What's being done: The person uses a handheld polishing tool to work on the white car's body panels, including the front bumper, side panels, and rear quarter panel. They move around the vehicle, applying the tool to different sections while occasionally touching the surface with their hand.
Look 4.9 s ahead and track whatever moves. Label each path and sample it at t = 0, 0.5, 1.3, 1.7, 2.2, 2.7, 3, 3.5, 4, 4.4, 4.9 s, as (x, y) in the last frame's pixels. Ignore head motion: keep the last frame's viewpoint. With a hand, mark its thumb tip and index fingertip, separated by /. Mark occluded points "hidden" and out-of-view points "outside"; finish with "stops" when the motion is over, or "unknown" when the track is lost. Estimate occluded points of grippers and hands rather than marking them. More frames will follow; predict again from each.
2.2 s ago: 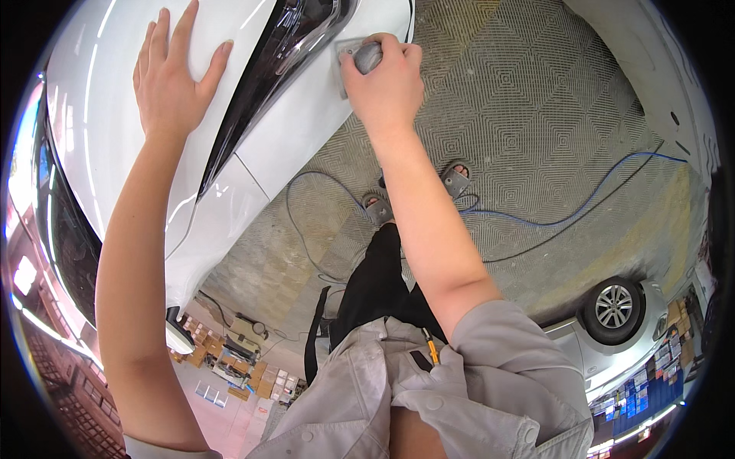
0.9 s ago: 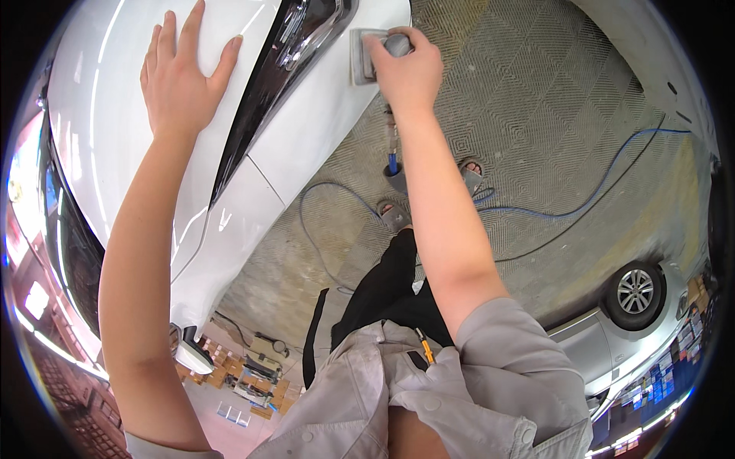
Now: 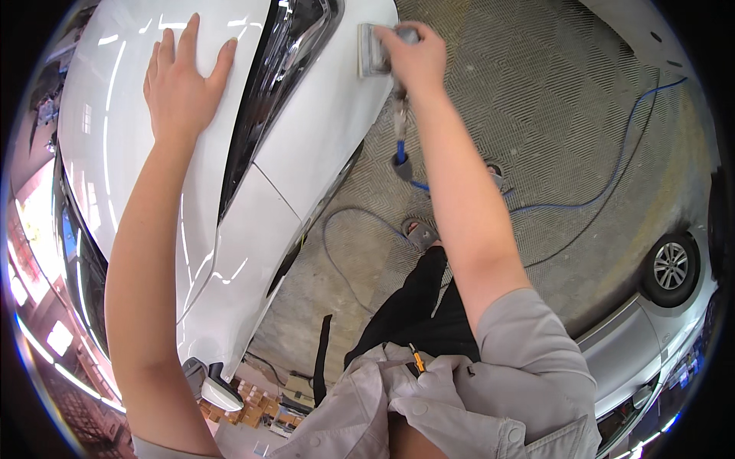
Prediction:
gray handheld polishing tool: (382, 48) (369, 97) (394, 43) (398, 27) (400, 35) (384, 14) (383, 6) (379, 5) (376, 61) (391, 27) outside
left hand: (229, 47)/(195, 15) (227, 44)/(193, 14) (220, 57)/(194, 25) (222, 63)/(196, 27) (223, 65)/(197, 28) (229, 63)/(201, 25) (235, 64)/(204, 25) (233, 62)/(203, 23) (231, 56)/(204, 18) (231, 59)/(204, 20) (236, 68)/(205, 26)
right hand: (377, 32)/(397, 32) (366, 86)/(380, 87) (381, 38)/(400, 30) (384, 28)/(402, 16) (384, 35)/(402, 22) (365, 14)/(384, 0) (365, 3)/outside (363, 5)/outside (358, 58)/(381, 42) (373, 25)/(393, 13) outside

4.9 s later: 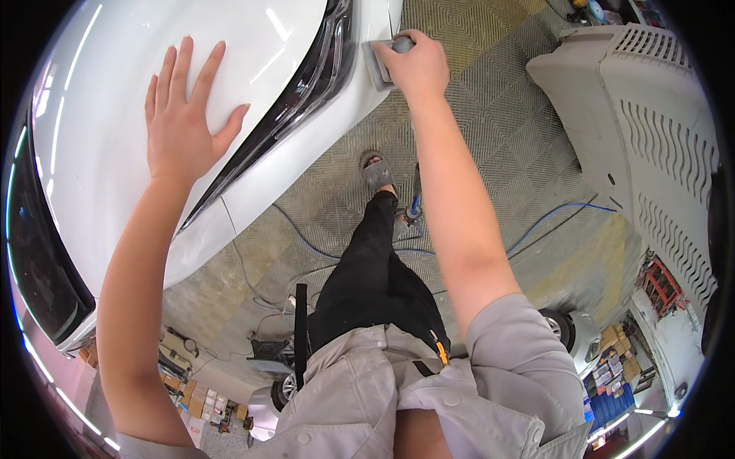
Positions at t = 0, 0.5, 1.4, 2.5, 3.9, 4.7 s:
gray handheld polishing tool: (389, 55) (385, 53) (395, 99) outside outside (396, 27)
right hand: (374, 49)/(400, 38) (372, 50)/(397, 36) (383, 101)/(401, 87) outside outside (383, 23)/(399, 13)

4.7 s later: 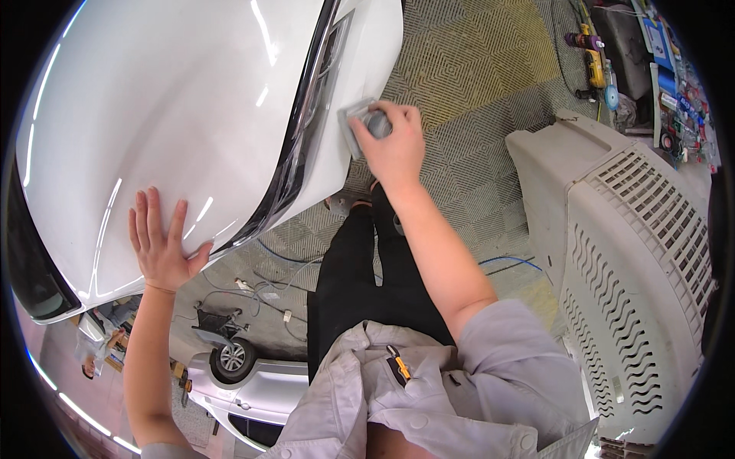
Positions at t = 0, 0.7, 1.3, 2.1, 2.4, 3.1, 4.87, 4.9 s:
gray handheld polishing tool: (366, 125) (385, 84) (361, 170) (349, 150) (356, 130) (360, 115) (347, 173) (348, 169)
left hand: (205, 235)/(181, 197) (205, 230)/(182, 191) (200, 216)/(186, 180) (207, 220)/(189, 171) (209, 220)/(190, 171) (208, 222)/(189, 173) (205, 215)/(186, 171) (205, 215)/(185, 170)
right hand: (354, 120)/(376, 106) (371, 78)/(394, 66) (354, 179)/(366, 154) (342, 161)/(352, 135) (349, 141)/(361, 112) (356, 129)/(361, 95) (343, 187)/(347, 163) (345, 183)/(348, 159)

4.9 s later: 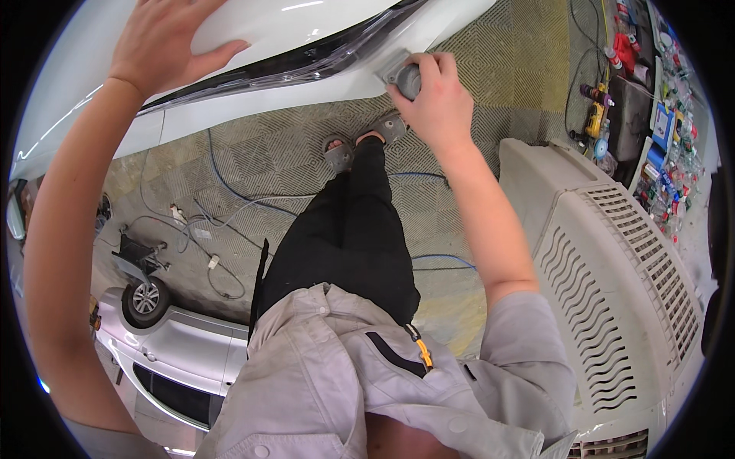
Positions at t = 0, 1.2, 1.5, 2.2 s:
gray handheld polishing tool: (403, 76) (448, 25) (426, 42) (466, 13)
left hand: (234, 36)/outside (224, 45)/outside (222, 49)/outside unknown
right hand: (390, 89)/(410, 66) (436, 28)/(466, 22) (417, 45)/(443, 35) (452, 13)/(482, 12)

